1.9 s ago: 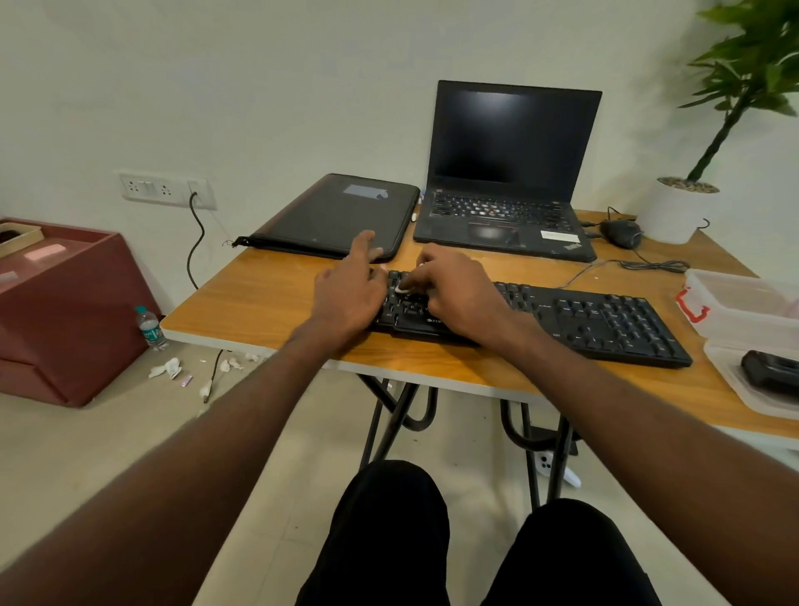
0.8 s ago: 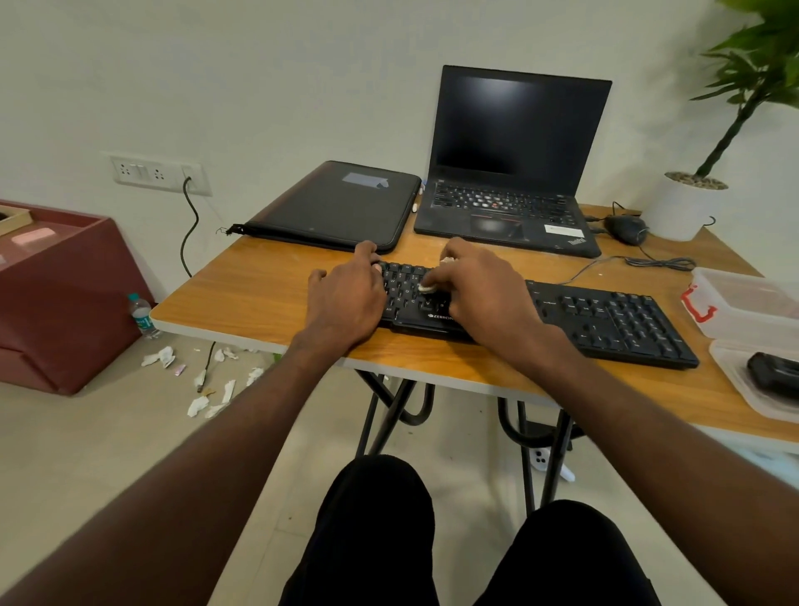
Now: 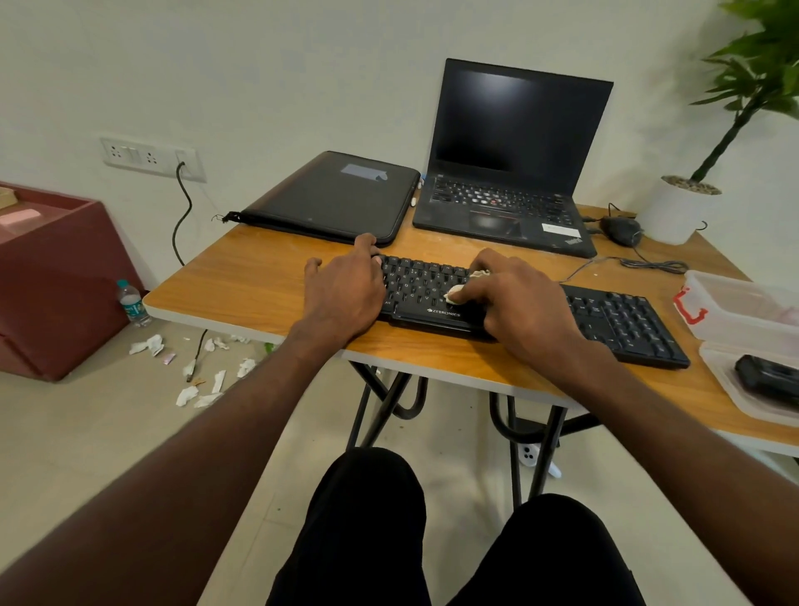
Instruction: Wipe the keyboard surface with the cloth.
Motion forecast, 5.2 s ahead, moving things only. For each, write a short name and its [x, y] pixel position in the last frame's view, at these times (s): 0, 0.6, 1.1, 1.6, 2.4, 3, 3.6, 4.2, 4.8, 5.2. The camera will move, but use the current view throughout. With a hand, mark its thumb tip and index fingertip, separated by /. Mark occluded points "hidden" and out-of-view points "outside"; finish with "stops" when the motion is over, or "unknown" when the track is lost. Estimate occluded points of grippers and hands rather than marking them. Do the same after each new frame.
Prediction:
beige cleaning cloth: [459, 290] [476, 290] [488, 290] [455, 297] [496, 278] [469, 285] [488, 281] [516, 289] [529, 301] [530, 304]
left hand: [374, 257]/[376, 244] [373, 260]/[375, 244] [374, 261]/[376, 244] [439, 282]/[440, 266] [441, 286]/[436, 280] [440, 286]/[433, 280] [441, 286]/[439, 277] [439, 285]/[440, 275] stops
right hand: [469, 307]/[451, 288] [492, 304]/[474, 281] [500, 298]/[489, 283] [472, 305]/[457, 291] [492, 279]/[490, 255] [472, 289]/[461, 270] [482, 288]/[474, 277] [521, 287]/[505, 280] [542, 299]/[518, 288] [542, 304]/[522, 288]

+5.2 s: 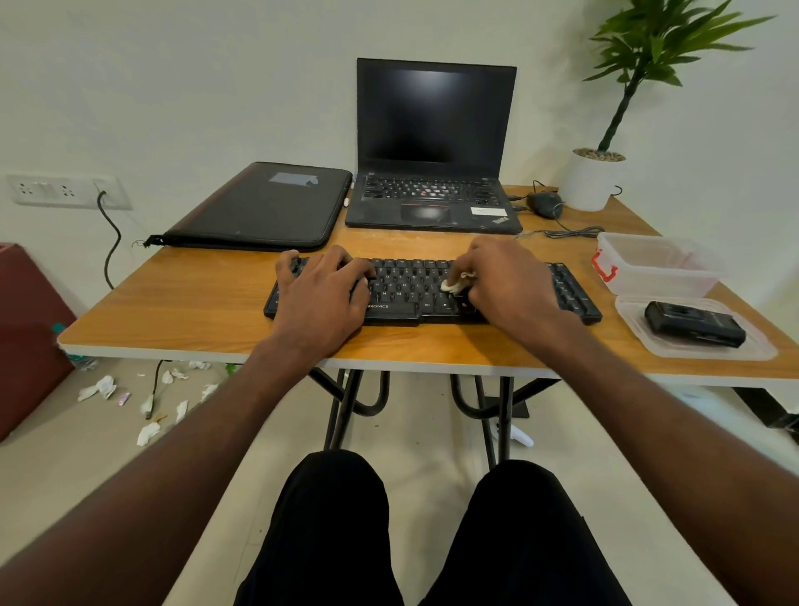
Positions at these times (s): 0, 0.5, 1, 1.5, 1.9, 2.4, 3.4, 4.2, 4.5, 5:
beige cleaning cloth: [456, 284] [465, 285] [468, 278] [471, 281] [499, 277] [497, 273] [538, 276] [566, 280] [580, 286] [581, 277]
left hand: [361, 276]/[366, 269] [429, 281]/[423, 272] [423, 285]/[419, 277] [423, 284]/[417, 278] [445, 289]/[443, 273] [456, 300]/[455, 278] [492, 305]/[481, 275] stops
right hand: [467, 282]/[446, 270] [474, 289]/[459, 270] [477, 282]/[458, 261] [478, 288]/[458, 275] [506, 279]/[483, 268] [499, 272]/[483, 257] [539, 274]/[530, 271] [575, 271]/[571, 266] [582, 272]/[581, 259] [575, 287]/[569, 277]

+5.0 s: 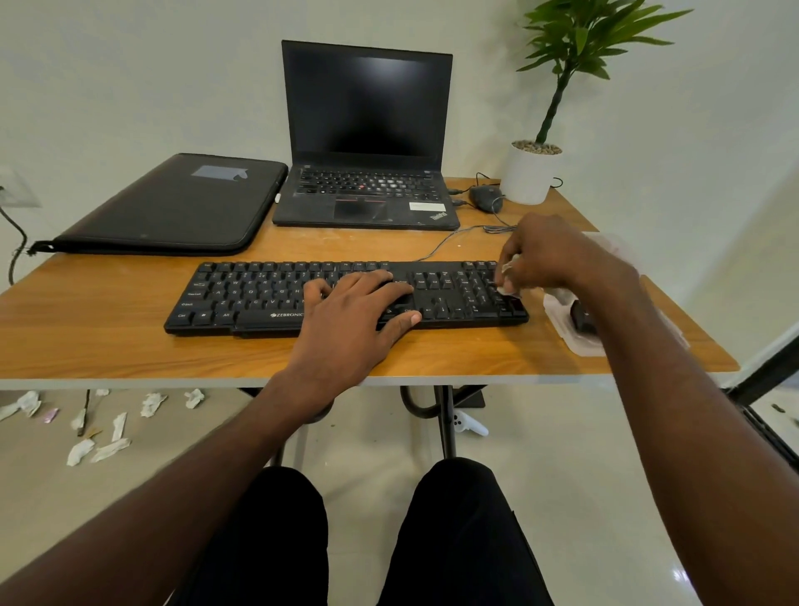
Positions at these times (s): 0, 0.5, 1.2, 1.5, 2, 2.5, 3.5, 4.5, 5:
beige cleaning cloth: [507, 277] [489, 290] [543, 325] [533, 292] [548, 309] [478, 294] [175, 291] [185, 296] [203, 303]
left hand: [412, 310]/[406, 280] [413, 311]/[406, 280] [420, 317]/[408, 279] [420, 317]/[407, 278] [421, 316]/[406, 279] [417, 309]/[397, 277] [213, 334]/[208, 275] [213, 333]/[203, 269] [211, 337]/[203, 269]
right hand: [501, 287]/[496, 277] [472, 296]/[465, 288] [534, 327]/[520, 320] [511, 277]/[506, 267] [525, 305]/[521, 293] [451, 285]/[438, 272] [168, 304]/[158, 291] [192, 303]/[188, 287] [211, 315]/[199, 306]

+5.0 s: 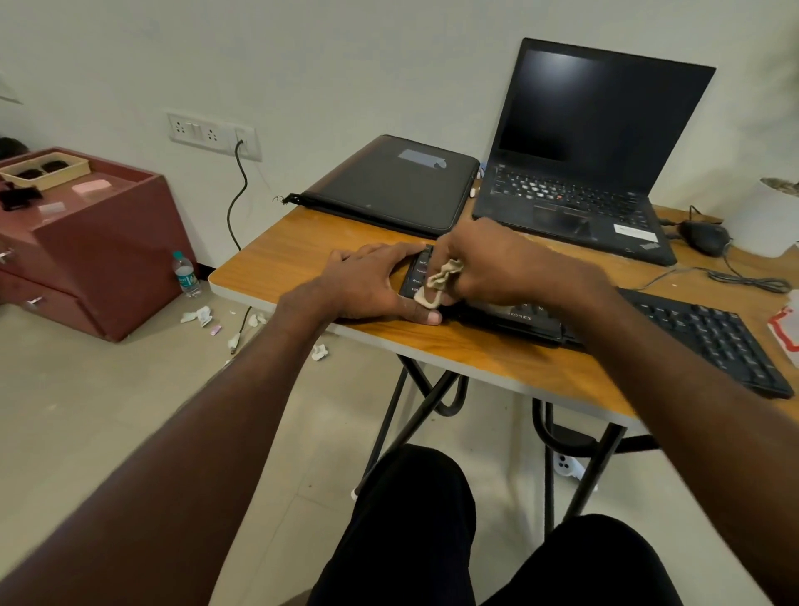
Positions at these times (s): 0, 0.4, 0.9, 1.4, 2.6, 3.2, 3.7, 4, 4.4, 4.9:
beige cleaning cloth: [437, 284] [476, 276] [483, 301] [508, 287] [528, 299] [536, 307] [579, 315] [582, 328] [548, 325] [623, 324]
left hand: [438, 317]/[422, 249] [438, 311]/[422, 245] [439, 312]/[424, 247] [442, 312]/[425, 246] [495, 296]/[495, 275] [517, 331]/[500, 296] [515, 337]/[503, 297] [516, 340]/[505, 297] [517, 339]/[505, 296] [526, 318]/[505, 294]
right hand: [442, 296]/[431, 285] [470, 286]/[461, 259] [486, 317]/[473, 298] [497, 299]/[493, 272] [523, 300]/[510, 291] [521, 296]/[516, 285] [571, 321]/[565, 310] [582, 330]/[569, 321] [536, 328]/[531, 315] [612, 323]/[603, 314]

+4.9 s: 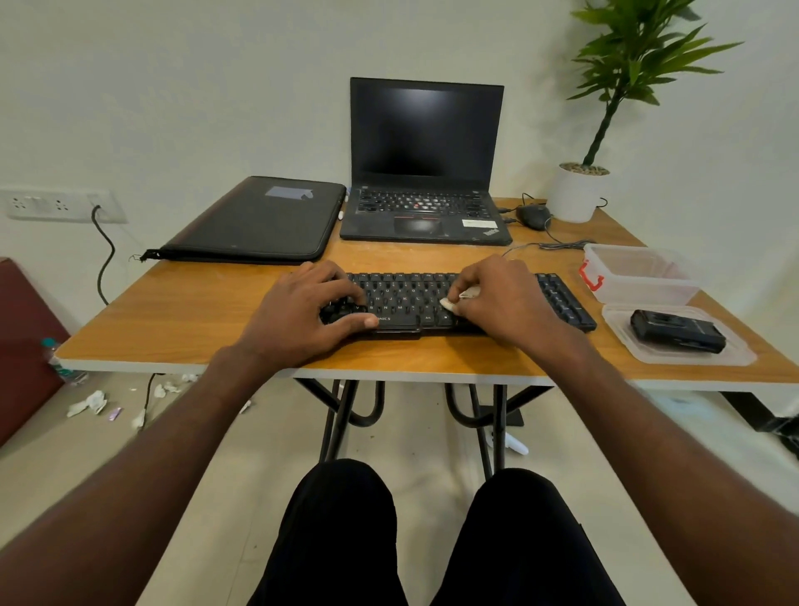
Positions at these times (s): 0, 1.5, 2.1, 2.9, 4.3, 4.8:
beige cleaning cloth: [458, 300] [468, 310] [478, 324] [553, 311] [526, 315] [513, 322]
left hand: [376, 315]/[363, 299] [429, 329]/[408, 303] [427, 330]/[405, 305] [428, 331]/[407, 304] [482, 329]/[482, 301] [479, 330]/[481, 303]
right hand: [450, 302]/[442, 296] [477, 315]/[455, 298] [484, 331]/[472, 327] [568, 328]/[554, 301] [504, 299]/[502, 299] [487, 313]/[487, 309]

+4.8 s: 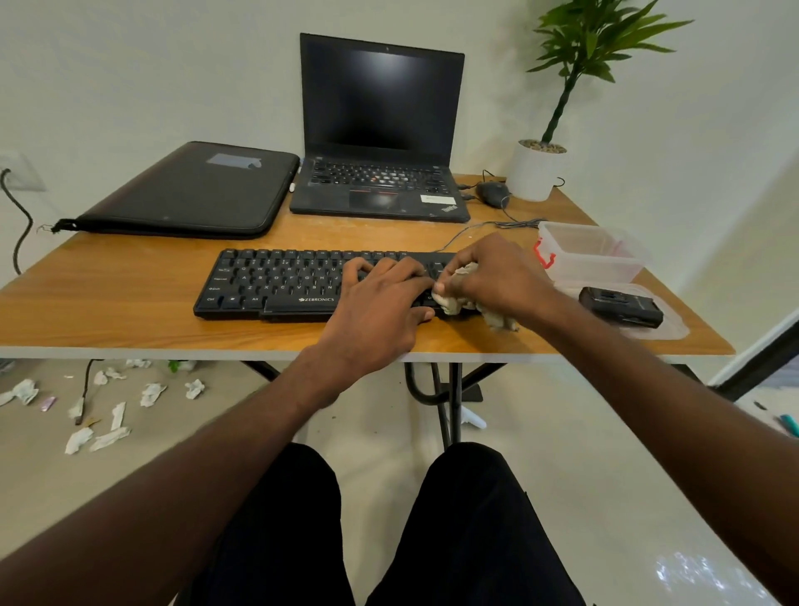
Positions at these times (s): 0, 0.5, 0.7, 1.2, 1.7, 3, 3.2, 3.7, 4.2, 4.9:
beige cleaning cloth: [464, 299] [499, 276] [498, 299] [546, 302] [501, 291] [472, 284] [456, 286] [468, 294] [466, 306] [449, 307]
left hand: [431, 307]/[435, 280] [443, 314]/[444, 290] [439, 315]/[443, 291] [434, 313]/[440, 291] [436, 311]/[442, 290] [458, 259]/[449, 230] [466, 250]/[456, 212] [476, 281]/[475, 264] [449, 286]/[470, 260] [468, 277]/[463, 266]
right hand: [439, 290]/[440, 286] [499, 276]/[492, 259] [513, 308]/[495, 287] [554, 308]/[546, 287] [518, 300]/[498, 283] [500, 286]/[489, 242] [486, 276]/[484, 242] [504, 252]/[493, 253] [495, 258]/[485, 256] [497, 260]/[475, 274]

